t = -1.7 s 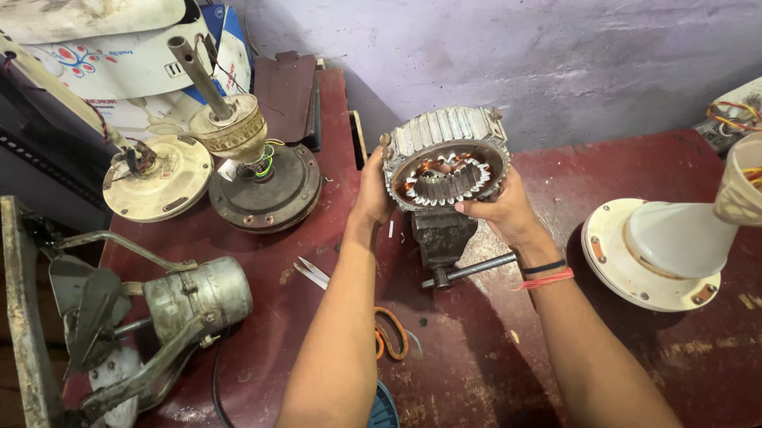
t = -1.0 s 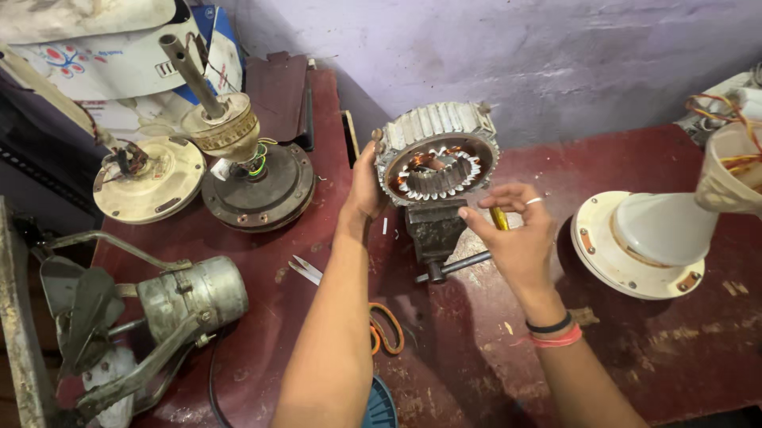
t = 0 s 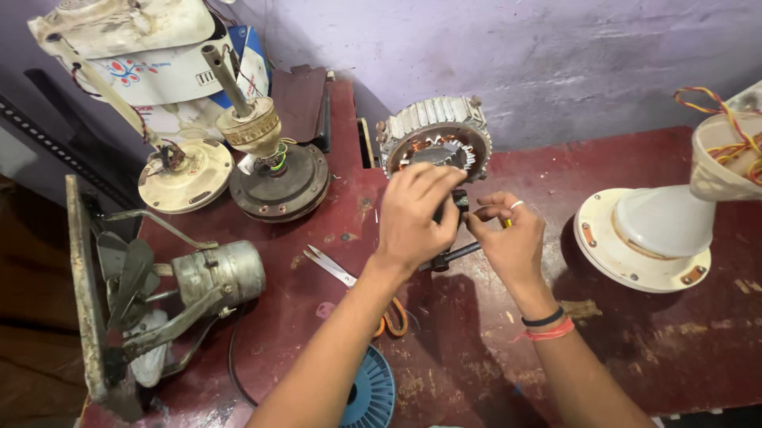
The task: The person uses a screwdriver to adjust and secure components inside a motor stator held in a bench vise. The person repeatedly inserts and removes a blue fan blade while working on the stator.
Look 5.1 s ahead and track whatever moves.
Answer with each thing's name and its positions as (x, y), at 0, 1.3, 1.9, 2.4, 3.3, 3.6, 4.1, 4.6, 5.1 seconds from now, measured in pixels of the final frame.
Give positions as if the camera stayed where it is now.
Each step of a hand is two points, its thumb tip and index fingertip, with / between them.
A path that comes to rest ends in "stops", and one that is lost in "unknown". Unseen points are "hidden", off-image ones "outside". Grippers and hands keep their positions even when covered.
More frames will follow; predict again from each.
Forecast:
left hand: (449, 198)/(461, 172) (464, 218)/(469, 194) (470, 225)/(474, 185) (469, 207)/(466, 192) (448, 190)/(441, 192) (449, 194)/(429, 193) (452, 202)/(445, 185) (450, 216)/(450, 186) (449, 214)/(444, 189)
right hand: (471, 216)/(481, 204) (485, 227)/(492, 221) (487, 230)/(493, 225) (481, 208)/(472, 194) (474, 206)/(478, 199) (465, 182)/(472, 185) (462, 177)/(470, 188) (464, 174)/(473, 188) (453, 178)/(463, 187)

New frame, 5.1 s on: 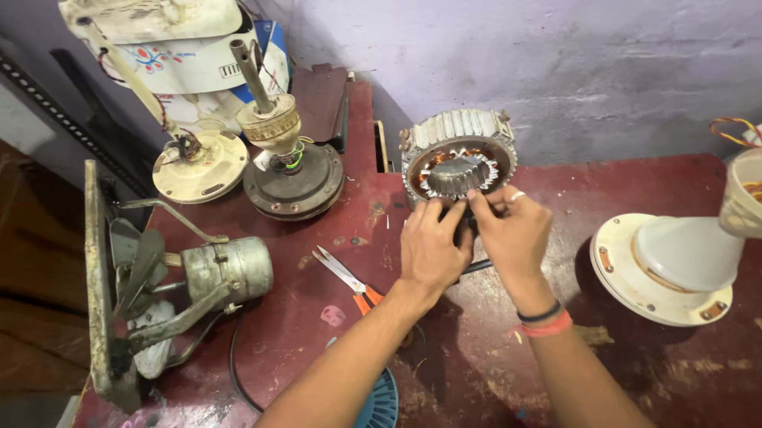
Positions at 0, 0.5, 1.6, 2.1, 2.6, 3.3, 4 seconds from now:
left hand: (467, 227)/(464, 202) (468, 227)/(467, 202) (466, 230)/(465, 203) (464, 220)/(466, 202) (455, 212)/(453, 200) (477, 229)/(475, 193) (473, 229)/(470, 196)
right hand: (474, 191)/(484, 201) (469, 212)/(476, 199) (472, 182)/(482, 186) (480, 216)/(484, 214) (480, 199)/(486, 207) (504, 214)/(513, 223) (495, 203)/(498, 205)

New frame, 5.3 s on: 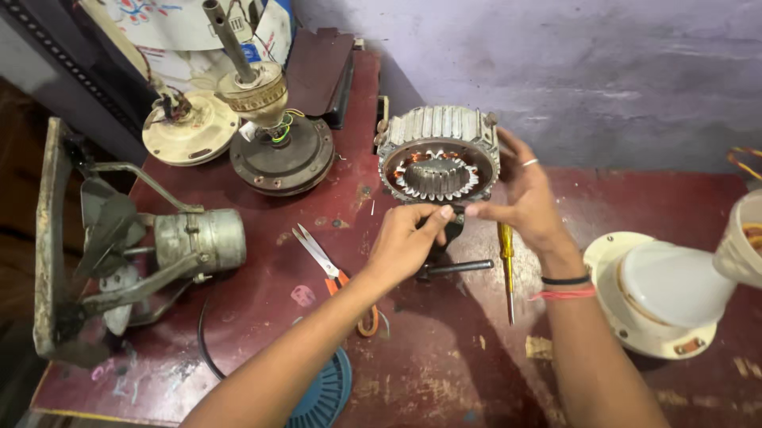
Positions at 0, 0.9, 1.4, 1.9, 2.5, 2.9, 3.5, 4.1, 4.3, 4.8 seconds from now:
left hand: (449, 210)/(448, 227) (440, 284)/(435, 288) (446, 211)/(452, 225) (445, 264)/(452, 266) (439, 346)/(425, 357) outside (335, 238)/(321, 204) (440, 217)/(454, 196) (446, 224)/(458, 205) (445, 220)/(451, 205)
right hand: (466, 211)/(494, 130) (450, 197)/(465, 144) (450, 200)/(460, 154) (454, 203)/(458, 151) (448, 197)/(458, 149) (451, 199)/(459, 147) (447, 200)/(457, 145) (460, 235)/(486, 218) (457, 241)/(469, 228) (455, 219)/(459, 211)

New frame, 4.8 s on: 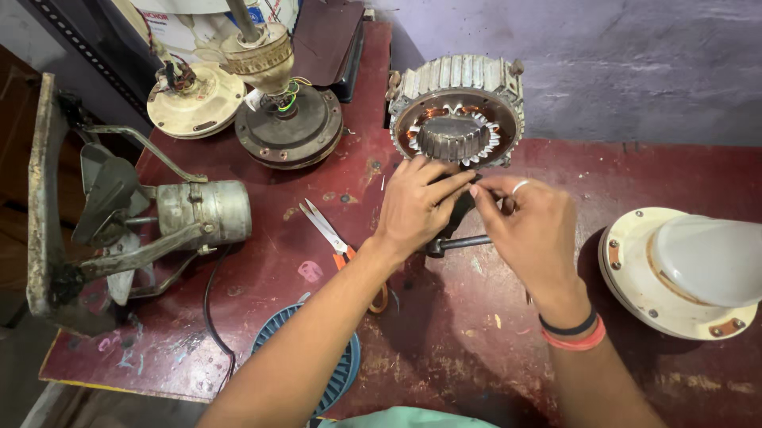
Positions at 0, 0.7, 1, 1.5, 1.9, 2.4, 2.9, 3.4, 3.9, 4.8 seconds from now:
left hand: (465, 189)/(473, 173) (470, 179)/(466, 166) (454, 172)/(440, 170) (454, 170)/(437, 175) (455, 170)/(437, 175) (457, 170)/(450, 154) (458, 169)/(457, 148) (459, 167)/(461, 136) (455, 164)/(459, 122) (452, 169)/(459, 120)
right hand: (477, 187)/(482, 179) (489, 184)/(492, 171) (471, 160)/(481, 160) (476, 175)/(485, 166) (489, 190)/(495, 201) (473, 158)/(475, 173) (468, 192)/(482, 183) (477, 158)/(481, 168) (478, 153)/(481, 167) (477, 151)/(480, 170)

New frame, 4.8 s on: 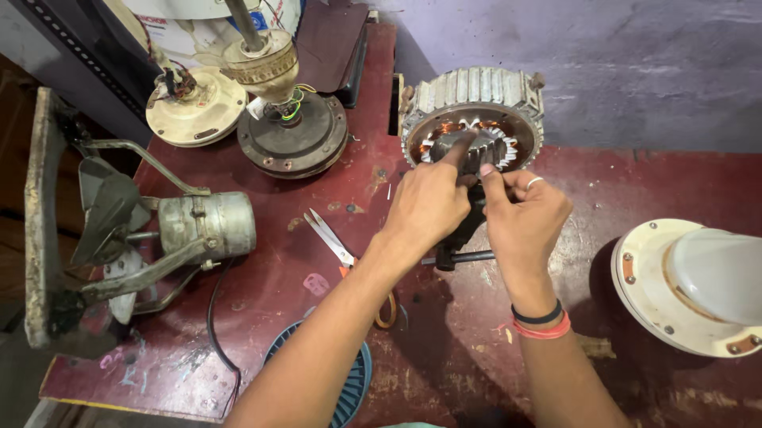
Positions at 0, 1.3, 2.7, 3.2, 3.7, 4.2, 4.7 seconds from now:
left hand: (462, 185)/(468, 134) (477, 182)/(460, 145) (468, 213)/(465, 174) (467, 196)/(474, 180) (470, 199)/(474, 186) (467, 194)/(472, 179) (461, 193)/(468, 179)
right hand: (488, 167)/(490, 185) (498, 183)/(536, 100) (488, 180)/(508, 121) (482, 179)/(507, 123) (484, 179)/(508, 121) (483, 181)/(502, 124) (479, 181)/(498, 130)

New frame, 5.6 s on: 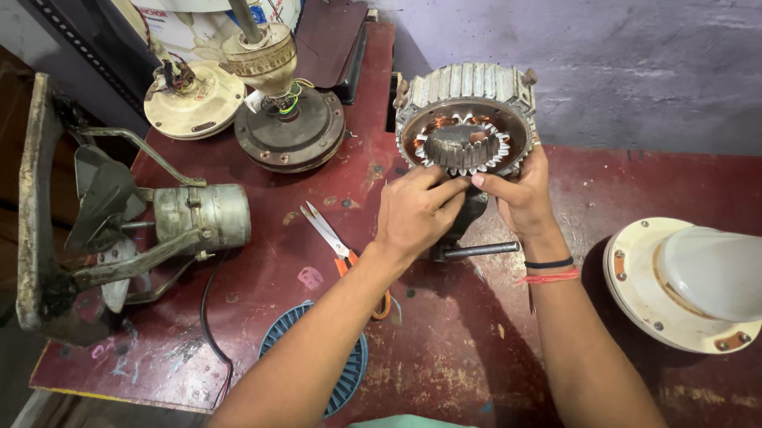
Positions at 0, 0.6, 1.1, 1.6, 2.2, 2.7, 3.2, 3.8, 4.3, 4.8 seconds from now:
left hand: (461, 191)/(465, 181) (508, 233)/(491, 227) (509, 233)/(507, 236) (512, 241)/(521, 233) (517, 245)/(521, 241) (523, 260)/(519, 266) (522, 264)/(514, 270) (518, 257)/(521, 258) (519, 272)/(521, 272) (501, 412)/(508, 421)

